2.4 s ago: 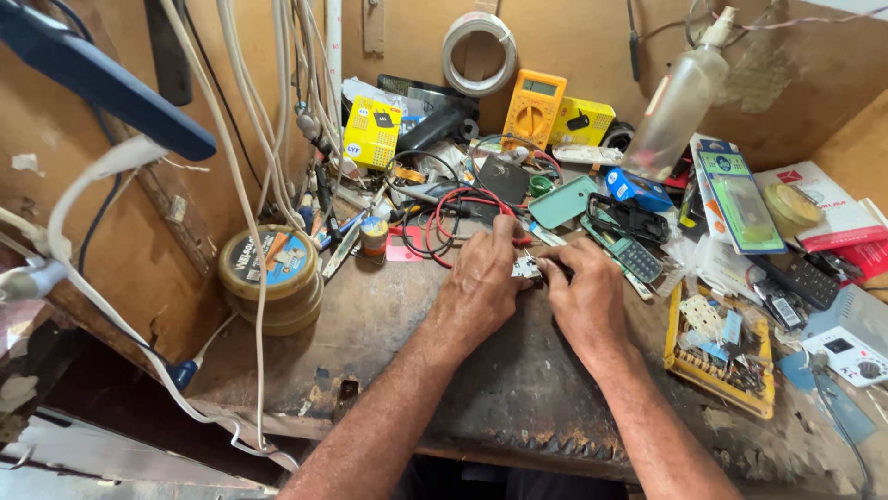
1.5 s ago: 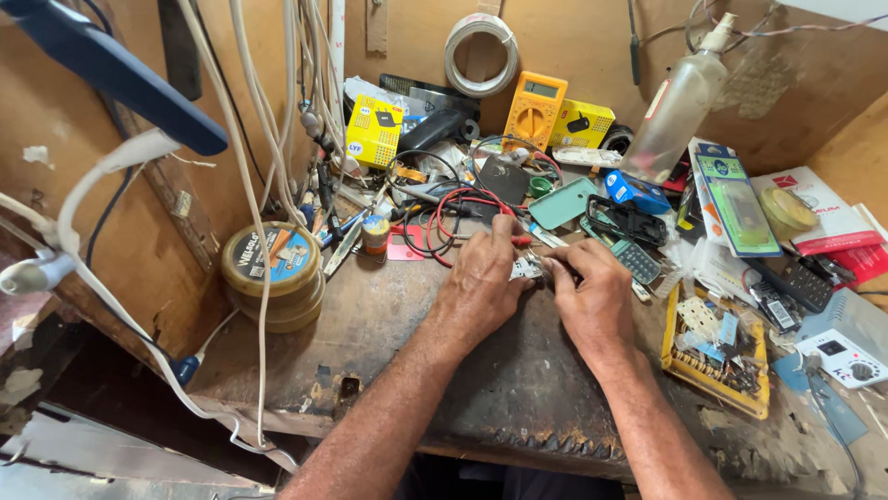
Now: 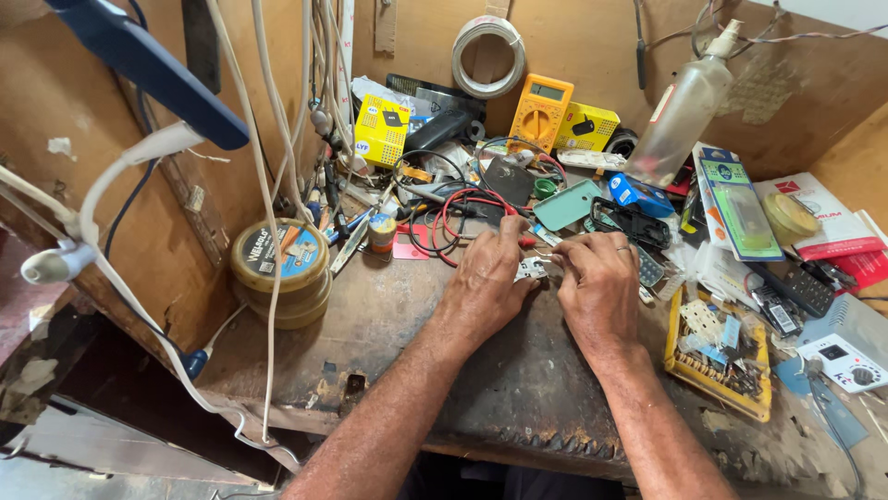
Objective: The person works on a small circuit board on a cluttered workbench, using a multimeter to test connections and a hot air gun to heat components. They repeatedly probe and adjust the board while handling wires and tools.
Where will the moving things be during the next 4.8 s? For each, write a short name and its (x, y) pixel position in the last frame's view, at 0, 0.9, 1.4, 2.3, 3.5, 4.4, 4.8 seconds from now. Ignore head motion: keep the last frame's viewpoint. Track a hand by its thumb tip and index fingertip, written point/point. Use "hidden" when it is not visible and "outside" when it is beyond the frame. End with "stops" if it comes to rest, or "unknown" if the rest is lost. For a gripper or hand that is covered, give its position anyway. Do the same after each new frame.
right hand: (561, 258)/(559, 251) (567, 255)/(562, 249) (569, 256)/(565, 248) (562, 256)/(558, 250) (550, 257)/(549, 251) (542, 252)/(552, 248) (537, 252)/(547, 248)

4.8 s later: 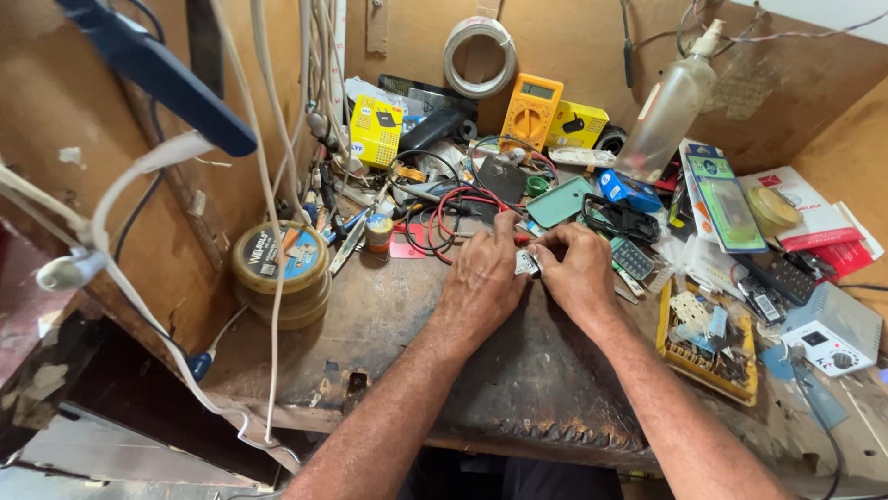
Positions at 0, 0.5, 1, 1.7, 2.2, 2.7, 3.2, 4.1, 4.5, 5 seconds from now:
small blue circuit board: (526, 262) (526, 262) (529, 260) (541, 259) (556, 268) (541, 273) (547, 270) stops
left hand: (527, 270)/(515, 215) (532, 269)/(509, 227) (532, 270)/(516, 214) (546, 266)/(556, 237) (549, 268)/(548, 258) (534, 261)/(539, 256) (529, 262)/(541, 260) (518, 257)/(536, 255) (519, 254)/(533, 251) (528, 254)/(536, 254)
right hand: (532, 249)/(542, 245) (534, 248)/(548, 248) (534, 238)/(542, 238) (561, 245)/(572, 226) (571, 248)/(570, 242) (554, 264)/(546, 249) (551, 287)/(545, 256) (552, 283)/(548, 247) stops

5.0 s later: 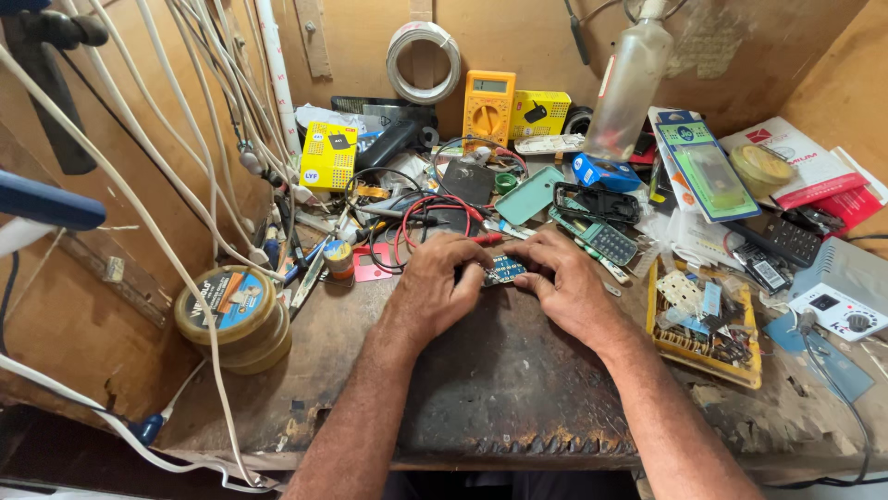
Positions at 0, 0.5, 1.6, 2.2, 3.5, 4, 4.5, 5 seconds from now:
small blue circuit board: (501, 271) (502, 267) (499, 266) (498, 265) (486, 257) (488, 261) (479, 269) (486, 263)
thin metal blade tool: hidden (555, 248) (543, 266) stops
green and white toothbrush: (597, 254) (597, 254) (597, 254) (585, 236) (538, 241) (505, 266) (491, 273) (496, 268)
black phone housing: (597, 204) (597, 204) (597, 204) (594, 206) (563, 214) stops
left hand: (477, 264)/(486, 262) (495, 279)/(485, 258) (493, 280)/(485, 267) (495, 281)/(486, 266) (483, 272)/(472, 254) stops
right hand: (511, 288)/(500, 252) (557, 240)/(548, 223) (580, 249)/(598, 233) (578, 249)/(606, 236) (555, 260)/(556, 253) (524, 271)/(508, 235) (511, 281)/(491, 253) (510, 277)/(494, 245)

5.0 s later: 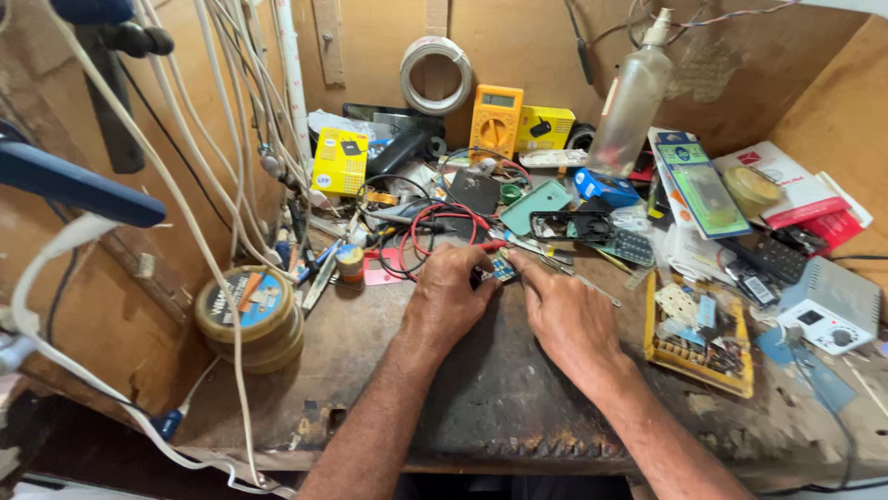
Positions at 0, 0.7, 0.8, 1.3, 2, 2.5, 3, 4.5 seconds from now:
thin metal blade tool: (587, 283) (587, 283) (587, 283) (587, 283) (587, 283) (587, 283) hidden (548, 252)
right hand: (522, 284)/(507, 253) (541, 302)/(527, 264) (538, 307)/(522, 272) (541, 289)/(524, 256) (538, 293)/(523, 264) (546, 287)/(546, 270) (538, 286)/(524, 256) (551, 274)/(557, 252)

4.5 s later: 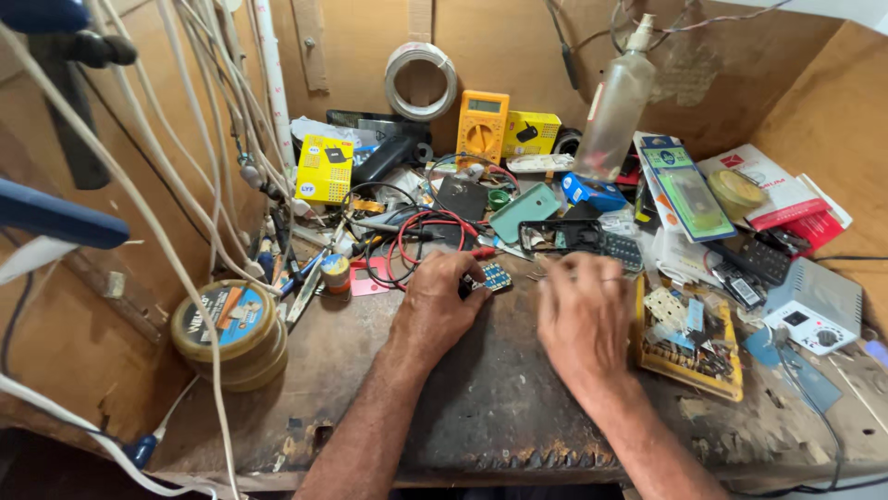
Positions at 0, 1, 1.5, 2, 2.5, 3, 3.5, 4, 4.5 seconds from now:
thin metal blade tool: (536, 267) (493, 292) (492, 292) (490, 291) (496, 290) (506, 286) (508, 286) (513, 286) (487, 272)
right hand: (540, 283)/(545, 260) (509, 302)/(497, 285) (513, 307)/(492, 288) (512, 308)/(491, 289) (517, 304)/(498, 288) (522, 303)/(509, 284) (522, 300)/(511, 284) (524, 297)/(514, 283) (508, 295)/(492, 271)

